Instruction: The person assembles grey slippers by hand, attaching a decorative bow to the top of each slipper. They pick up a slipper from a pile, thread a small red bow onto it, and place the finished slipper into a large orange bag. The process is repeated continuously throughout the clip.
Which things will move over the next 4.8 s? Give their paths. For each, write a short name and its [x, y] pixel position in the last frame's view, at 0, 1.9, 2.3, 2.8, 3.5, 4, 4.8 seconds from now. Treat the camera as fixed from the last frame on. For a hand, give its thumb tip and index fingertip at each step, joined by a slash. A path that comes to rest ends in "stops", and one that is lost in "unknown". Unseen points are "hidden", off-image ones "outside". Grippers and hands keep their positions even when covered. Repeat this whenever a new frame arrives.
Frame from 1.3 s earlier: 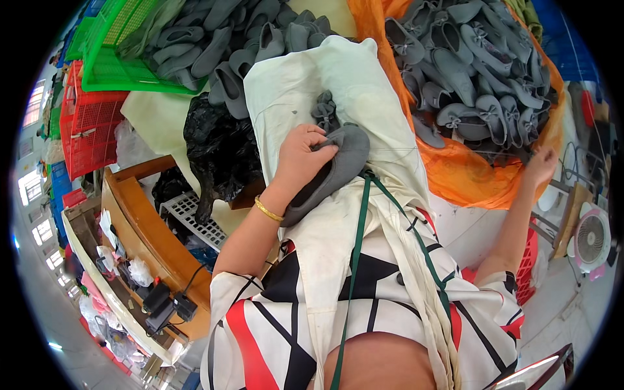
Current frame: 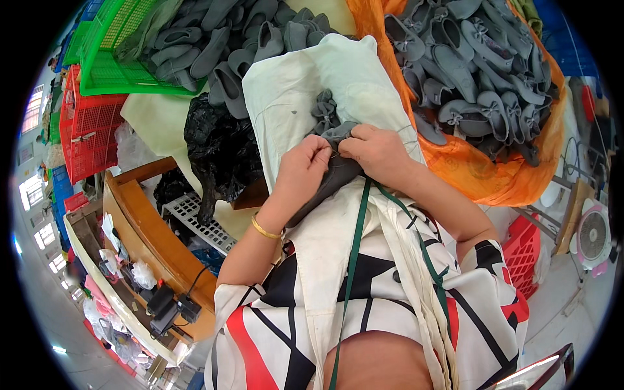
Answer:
grey slipper: [330, 177] [326, 170] [325, 170] [327, 170] [325, 175] [324, 175] [331, 164]
small black thread snips: [364, 173] [364, 173] [364, 173] [392, 161] [350, 142] [349, 142] [362, 173]
sewing needle with grey thread: [337, 146] [454, 75] [355, 121] hidden hidden hidden [409, 148]
left hand: [329, 151]/[328, 153] [330, 134]/[327, 133] [330, 132]/[327, 134] [332, 130]/[333, 133] [334, 133]/[334, 135] [334, 133]/[335, 134] [335, 166]/[334, 168]
right hand: [350, 153]/[348, 150] [467, 81]/[463, 74] [360, 138]/[369, 132] [387, 171]/[391, 158] [349, 149]/[363, 143] [347, 148]/[360, 143] [412, 145]/[410, 147]

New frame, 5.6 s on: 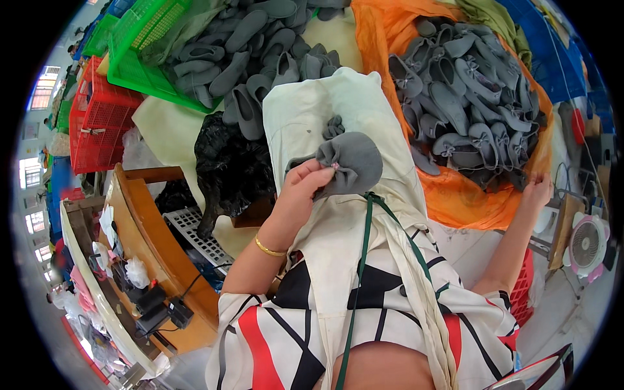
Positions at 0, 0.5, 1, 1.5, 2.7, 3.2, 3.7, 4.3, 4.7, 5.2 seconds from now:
grey slipper: [343, 166] [351, 173] [499, 93] hidden hidden hidden hidden hidden hidden hidden
grey fabric bow with red bead: hidden hidden hidden [378, 87] [338, 133] [336, 140] [338, 146] [336, 149] [336, 154] [334, 155]
sewing needle with grey thread: [534, 176] [508, 160] [468, 141] [413, 120] [354, 141] [352, 154] [347, 165] [347, 168] stops
left hand: [328, 173]/[334, 165] [348, 179]/[350, 172] [437, 239]/[441, 144] [336, 228]/[365, 142] [341, 157]/[340, 153] [341, 167]/[338, 158] [334, 174]/[335, 160] [336, 176]/[337, 162] [341, 181]/[340, 168] [341, 183]/[340, 171]
right hand: [547, 173]/[544, 172] [383, 180]/[381, 184] [499, 130]/[486, 123] [418, 127]/[410, 127] [355, 150]/[361, 146] [357, 155]/[356, 152] [362, 167]/[358, 166] [359, 171]/[353, 170] [355, 175]/[351, 176] [356, 176]/[350, 178]

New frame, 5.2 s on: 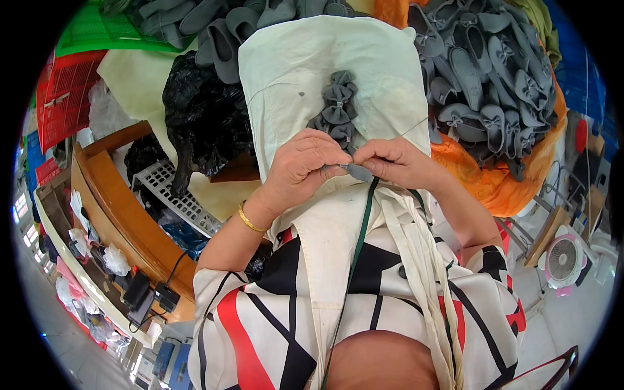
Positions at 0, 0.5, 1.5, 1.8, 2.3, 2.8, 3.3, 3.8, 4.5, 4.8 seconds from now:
grey slipper: [242, 22] [242, 22] [242, 22] [242, 22] [242, 22] [242, 22] [242, 22] [242, 22] [237, 21] [196, 39]
grey fabric bow with red bead: [353, 170] [352, 173] [324, 150] [342, 143] [321, 145] [321, 158] [317, 135] [369, 51] [384, 39] [387, 50]
sewing needle with grey thread: [352, 160] [352, 160] [335, 145] [318, 172] [549, 138] [438, 123] [355, 115] [401, 74] hidden hidden
left hand: [345, 175]/[347, 161] [344, 176]/[346, 164] [334, 154]/[332, 140] [338, 162]/[341, 142] [311, 132]/[311, 119] [321, 131]/[324, 124] [335, 129]/[344, 126] [236, 46]/[241, 44] [232, 23]/[236, 16] [192, 42]/[194, 27]
right hand: [365, 167]/[356, 167] [358, 165]/[351, 150] [349, 152]/[350, 144] [332, 188]/[334, 184] [575, 146]/[575, 154] [453, 129]/[458, 117] [355, 117]/[350, 113] [406, 74]/[400, 69] [389, 67]/[383, 68] [384, 61]/[377, 63]

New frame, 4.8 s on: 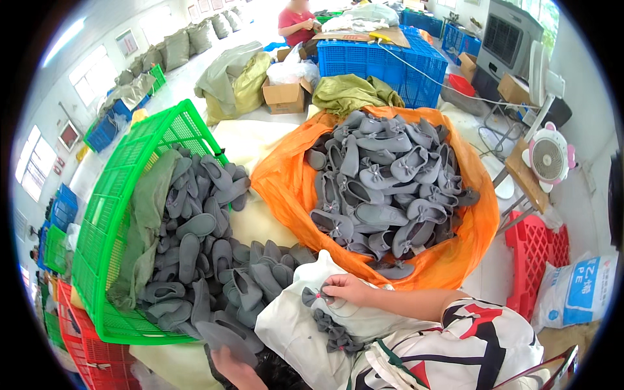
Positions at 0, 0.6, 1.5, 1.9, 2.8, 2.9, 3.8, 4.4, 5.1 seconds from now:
grey slipper: [226, 343] [333, 367] [320, 353] [319, 358] [315, 356] [317, 356] [330, 353] stops
grey fabric bow with red bead: [316, 296] [320, 354] [322, 362] [322, 365] [319, 362] [321, 361] [334, 354] stops
sewing needle with grey thread: hidden hidden hidden [342, 325] [444, 232] [442, 233] [371, 295] [345, 341] [345, 341]
left hand: [225, 345]/[218, 335] [331, 369]/[329, 368] [307, 360]/[322, 352] [305, 356]/[319, 347] [302, 355]/[308, 346] [302, 354]/[309, 344] [329, 344]/[326, 339] [335, 344]/[334, 341] [336, 344]/[335, 341]
right hand: [325, 290]/[323, 293] [330, 347]/[325, 347] [326, 365]/[322, 361] [343, 332]/[344, 335] [449, 225]/[446, 229] [446, 226]/[443, 230] [376, 297]/[372, 296] [355, 339]/[350, 340] [353, 340]/[351, 343]

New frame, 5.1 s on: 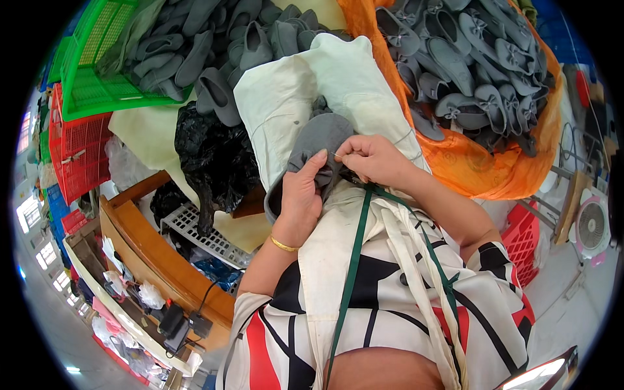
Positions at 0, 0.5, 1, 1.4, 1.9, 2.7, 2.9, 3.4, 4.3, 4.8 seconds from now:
grey slipper: [310, 161] [309, 159] [308, 160] [307, 155] [316, 157] [311, 171] [311, 171] [320, 167] [329, 141] [327, 135]
grey fabric bow with red bead: [315, 166] [314, 165] [311, 165] [315, 170] [320, 175] hidden hidden hidden hidden [336, 152]
sewing needle with grey thread: [335, 155] [335, 154] [332, 155] hidden hidden hidden hidden [428, 78] [529, 141] [458, 114]
left hand: [322, 152]/[323, 148] [319, 153]/[321, 151] [317, 152]/[319, 150] [323, 157]/[326, 147] [326, 161]/[323, 143] [337, 169]/[336, 148] [336, 170]/[334, 154] [346, 164]/[340, 165] [332, 169]/[327, 157] [332, 165]/[331, 159]
right hand: [345, 160]/[340, 162] [342, 160]/[338, 160] [342, 162]/[337, 159] [332, 150]/[337, 149] [348, 138]/[344, 132] [334, 160]/[337, 157] [324, 133]/[327, 134] [435, 73]/[433, 85] [540, 136]/[537, 138] [469, 106]/[470, 100]

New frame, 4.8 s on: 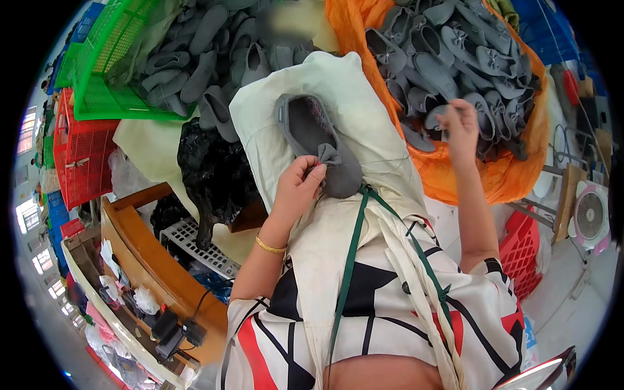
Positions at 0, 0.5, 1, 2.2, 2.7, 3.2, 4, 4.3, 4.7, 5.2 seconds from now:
grey fabric bow with red bead: [327, 157] [325, 165] [325, 165] [327, 165] [335, 167] [334, 165] [339, 169] [341, 165] [336, 173] [317, 184]
sewing needle with grey thread: [441, 117] [334, 168] [330, 168] [332, 167] [342, 172] [342, 170] [344, 175] hidden hidden hidden
left hand: [323, 169]/[322, 164] [316, 166]/[325, 164] [316, 167]/[325, 165] [318, 167]/[324, 163] [330, 174]/[330, 168] [330, 172]/[330, 167] [336, 173]/[335, 171] [340, 175]/[338, 173] [339, 180]/[337, 176] [313, 181]/[312, 176]
right hand: [450, 108]/[451, 103] [346, 171]/[340, 171] [344, 173]/[335, 169] [347, 173]/[337, 169] [345, 174]/[345, 177] [348, 174]/[344, 175] [344, 174]/[340, 167] [340, 169]/[336, 161] [339, 155]/[337, 145] [312, 164]/[321, 163]

